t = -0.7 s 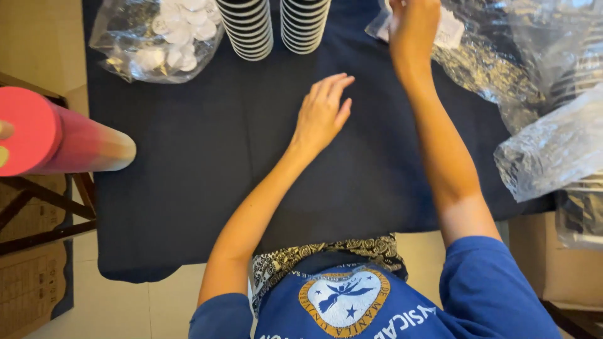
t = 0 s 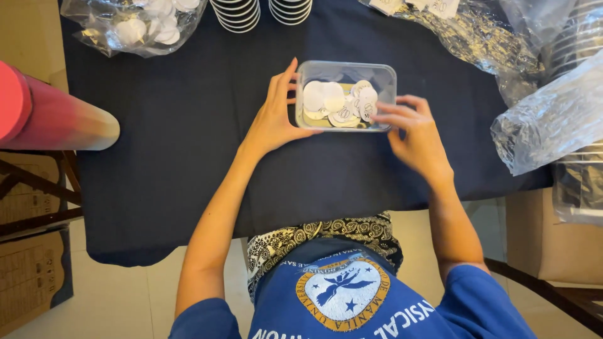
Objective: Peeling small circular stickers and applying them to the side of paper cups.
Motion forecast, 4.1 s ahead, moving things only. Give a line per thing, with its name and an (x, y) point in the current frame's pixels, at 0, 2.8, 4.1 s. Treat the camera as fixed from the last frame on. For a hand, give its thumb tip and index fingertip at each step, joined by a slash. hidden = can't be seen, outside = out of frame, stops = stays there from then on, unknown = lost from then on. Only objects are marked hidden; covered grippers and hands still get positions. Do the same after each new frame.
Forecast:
clear plastic tub of stickers: (346, 96) (387, 78) (387, 78)
stack of black paper cups: (290, 10) (370, 31) (230, 65)
right hand: (393, 124)/(372, 117) (323, 87)/(353, 56) (370, 115)/(369, 114)

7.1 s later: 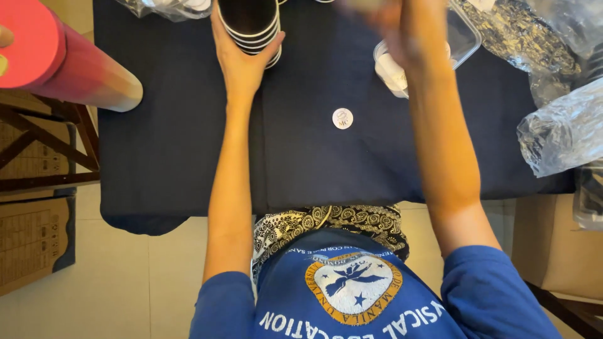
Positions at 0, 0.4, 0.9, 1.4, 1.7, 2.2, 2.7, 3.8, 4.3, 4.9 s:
stack of black paper cups: (251, 26) (258, 42) stops
black paper cup: (363, 8) (328, 91) (304, 72) (309, 70) stops
round white logo sticker: (342, 118) (362, 125) (381, 132) (361, 140) (366, 145) (369, 150) (376, 153) (373, 155) stops
left hand: (283, 36)/outside (330, 119)/(300, 56) (316, 110)/(278, 61) (355, 147)/(349, 133) (368, 157)/(366, 140) (368, 160)/(373, 148) (372, 162)/(377, 148) (370, 164)/(376, 149) (371, 167)/(376, 152) (373, 168)/(377, 155)
right hand: outside (319, 125)/(330, 72) (376, 132)/(381, 117) (358, 142)/(371, 134) (364, 151)/(370, 144) (362, 165)/(369, 164) (366, 163)/(372, 163) (361, 166)/(369, 166) (364, 166)/(372, 167) (366, 169)/(374, 169)

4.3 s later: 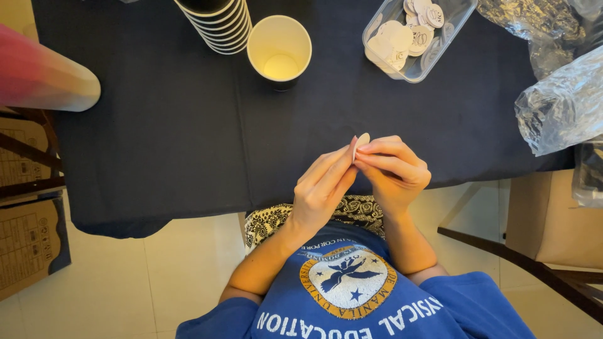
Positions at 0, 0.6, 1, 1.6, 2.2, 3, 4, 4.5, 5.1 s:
round white logo sticker: (361, 146) (362, 148) (362, 148) (389, 170) (372, 154) (362, 144) (365, 146) stops
left hand: (357, 158)/(361, 142) (358, 159)/(362, 146) (360, 161)/(365, 146) (379, 185)/(392, 171) (367, 165)/(372, 156) (361, 153)/(363, 147) (364, 156)/(367, 149) stops
right hand: (350, 156)/(358, 157) (352, 159)/(361, 159) (353, 163)/(362, 158) (384, 193)/(384, 186) (366, 172)/(369, 164) (363, 158)/(363, 155) (363, 162)/(364, 157) stops

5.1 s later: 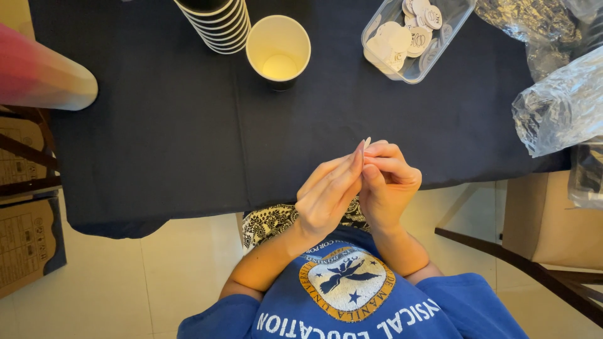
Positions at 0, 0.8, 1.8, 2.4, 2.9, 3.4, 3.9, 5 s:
left hand: (362, 161)/(369, 153) (363, 164)/(372, 156) (366, 169)/(377, 163) (365, 166)/(374, 161) (364, 167)/(373, 159) (365, 169)/(374, 162) (365, 179)/(364, 160) (359, 171)/(360, 164)
right hand: (363, 165)/(364, 159) (366, 168)/(366, 161) (370, 174)/(370, 167) (368, 166)/(368, 164) (368, 165)/(367, 164) (369, 170)/(369, 167) (369, 172)/(370, 159) (370, 181)/(366, 167)

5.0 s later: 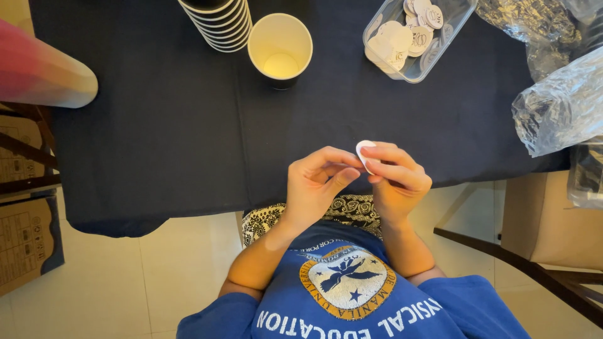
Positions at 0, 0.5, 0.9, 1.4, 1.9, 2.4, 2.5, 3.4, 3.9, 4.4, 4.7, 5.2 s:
round white logo sticker: (366, 156) (369, 160) (367, 149) (360, 164) (359, 164) (357, 164) (357, 164) (357, 164) (358, 158) (365, 155) (363, 156) (352, 149)
left hand: (359, 168)/(360, 161) (360, 164)/(362, 159) (355, 155)/(357, 151) (360, 167)/(359, 161) (360, 166)/(360, 161) (361, 169)/(358, 162) (360, 168)/(357, 162) (359, 165)/(358, 161) (357, 161)/(355, 157) (354, 159)/(358, 157) (353, 161)/(354, 161) (352, 157)/(350, 153)
right hand: (370, 178)/(366, 164) (360, 181)/(362, 169) (364, 165)/(367, 150) (371, 172)/(355, 158) (369, 174)/(354, 160) (367, 175)/(355, 159) (367, 175)/(354, 159) (367, 174)/(355, 159) (366, 171)/(355, 155) (362, 174)/(364, 160) (357, 177)/(365, 155) (368, 148)/(367, 151)

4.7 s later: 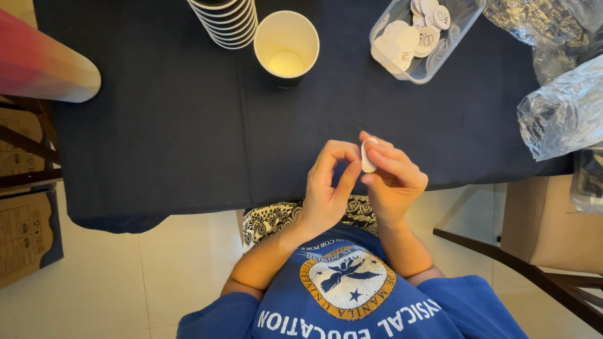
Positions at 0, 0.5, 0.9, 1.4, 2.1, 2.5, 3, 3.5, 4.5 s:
black paper cup: (286, 48) (286, 48) (286, 48) (286, 48) (289, 44) (295, 100) (338, 114) (339, 111) (351, 130)
round white logo sticker: (367, 155) (357, 149) (340, 124) (352, 128) (366, 133) (374, 173) (375, 182) (381, 167) (355, 145)
round white sticker backing: hidden (369, 152) (397, 118) (408, 117) stops
left hand: (358, 161)/(359, 161) (357, 156)/(356, 153) (329, 134)/(327, 134) (355, 142)/(354, 125) (314, 72)/(259, 33) (261, 83)/(333, 79) (324, 120)/(340, 99) (329, 97)/(339, 86) (333, 115)/(345, 98)
right hand: (361, 176)/(369, 155) (373, 148)/(371, 150) (414, 111)/(417, 112) (358, 141)/(357, 134) (377, 135)/(384, 127) (385, 166)/(385, 165) (380, 171)/(387, 170) (397, 159)/(398, 162) (371, 143)/(372, 140)

